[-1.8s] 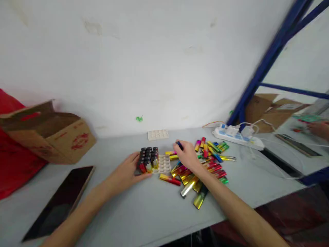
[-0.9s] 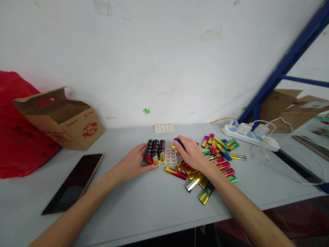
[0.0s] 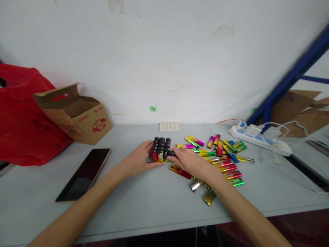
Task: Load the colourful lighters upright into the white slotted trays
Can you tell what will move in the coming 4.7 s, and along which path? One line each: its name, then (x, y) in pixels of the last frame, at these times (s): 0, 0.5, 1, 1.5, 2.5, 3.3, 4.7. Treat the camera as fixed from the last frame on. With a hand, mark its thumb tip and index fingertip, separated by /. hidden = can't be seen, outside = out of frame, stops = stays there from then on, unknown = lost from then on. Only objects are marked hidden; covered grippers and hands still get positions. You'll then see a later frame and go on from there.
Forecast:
red and gold lighter: (180, 172) (178, 171) (175, 163) (184, 142) (183, 142) (174, 147) (174, 143)
right hand: (163, 160)/(167, 157) (176, 178)/(186, 172) (172, 171)/(174, 166) (178, 135)/(183, 143) (178, 136)/(180, 145) (177, 146)/(176, 146) unknown

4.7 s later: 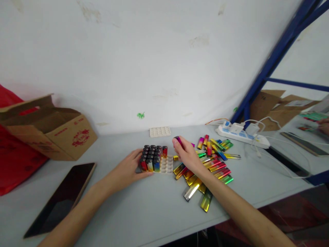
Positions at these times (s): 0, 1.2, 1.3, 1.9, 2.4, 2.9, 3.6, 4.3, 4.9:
green and gold lighter: hidden hidden hidden (181, 155) (182, 144) (180, 141) (178, 144) (167, 156) (164, 159)

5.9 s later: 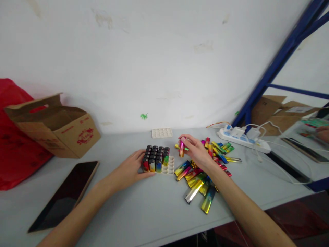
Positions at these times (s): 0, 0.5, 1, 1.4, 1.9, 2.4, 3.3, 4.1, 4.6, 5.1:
magenta and gold lighter: (182, 148) (184, 145) (183, 146) (172, 158) (168, 162) stops
red and gold lighter: (207, 143) (207, 143) (207, 143) (207, 143) (207, 143) (207, 143) (207, 143) (208, 141) (192, 145) (192, 143)
magenta and gold lighter: (203, 143) (203, 143) (203, 143) (203, 143) (203, 143) (203, 143) (203, 143) (203, 143) (186, 146) (183, 151)
right hand: (180, 138)/(178, 139) (173, 141)/(181, 153) (171, 146)/(178, 153) (164, 156)/(169, 159) (160, 164)/(168, 160) (157, 164)/(165, 160) (157, 163)/(164, 160) (200, 143)/(202, 141) (189, 147)/(187, 144) (189, 143)/(186, 143)

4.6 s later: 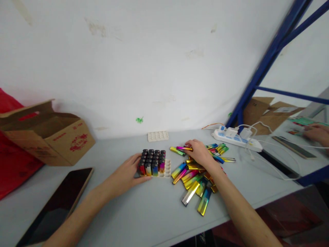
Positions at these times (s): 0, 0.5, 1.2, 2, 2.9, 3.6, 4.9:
red and gold lighter: (189, 148) (188, 145) (181, 147) (175, 149) (163, 168) stops
magenta and gold lighter: (182, 148) (179, 153) (173, 163) stops
right hand: (185, 150)/(184, 146) (185, 146)/(182, 145) (177, 134)/(180, 150) (168, 145)/(171, 153) (156, 173)/(163, 167) (160, 165)/(174, 165) (175, 138)/(177, 139)

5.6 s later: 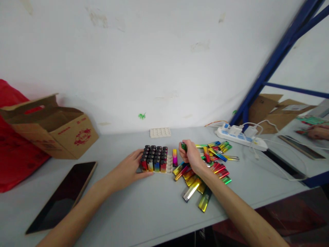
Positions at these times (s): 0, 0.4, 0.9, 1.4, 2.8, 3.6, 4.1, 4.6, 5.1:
magenta and gold lighter: (175, 158) (175, 158) (175, 158) (175, 158) (175, 158) (184, 137) (184, 142) (179, 145) (181, 143)
green and gold lighter: (184, 146) (182, 147) (178, 142) (172, 148) (171, 151) stops
right hand: (178, 137)/(184, 151) (176, 138)/(183, 153) (172, 140)/(172, 144) (169, 146)/(171, 145) (173, 153)/(168, 154) (178, 138)/(178, 138) (174, 137)/(184, 151) (169, 143)/(176, 151) (174, 142)/(173, 147)

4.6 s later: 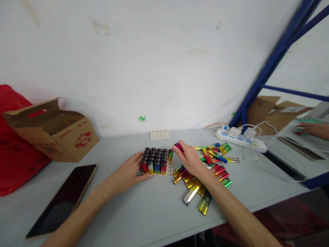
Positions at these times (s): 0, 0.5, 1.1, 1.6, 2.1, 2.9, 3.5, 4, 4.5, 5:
magenta and gold lighter: (179, 147) (181, 146) (173, 158) (171, 159) stops
blue and gold lighter: (214, 145) (214, 145) (214, 145) (214, 145) (214, 145) (202, 144) (184, 146) (188, 143) (186, 142) (187, 147)
right hand: (169, 146)/(176, 153) (174, 144)/(173, 149) (167, 159)/(167, 156) (164, 162)/(170, 162) (182, 139)/(186, 148) (196, 148)/(197, 141) (177, 140)/(177, 141) (178, 137)/(187, 152) (178, 140)/(182, 147) (178, 148)/(186, 154)

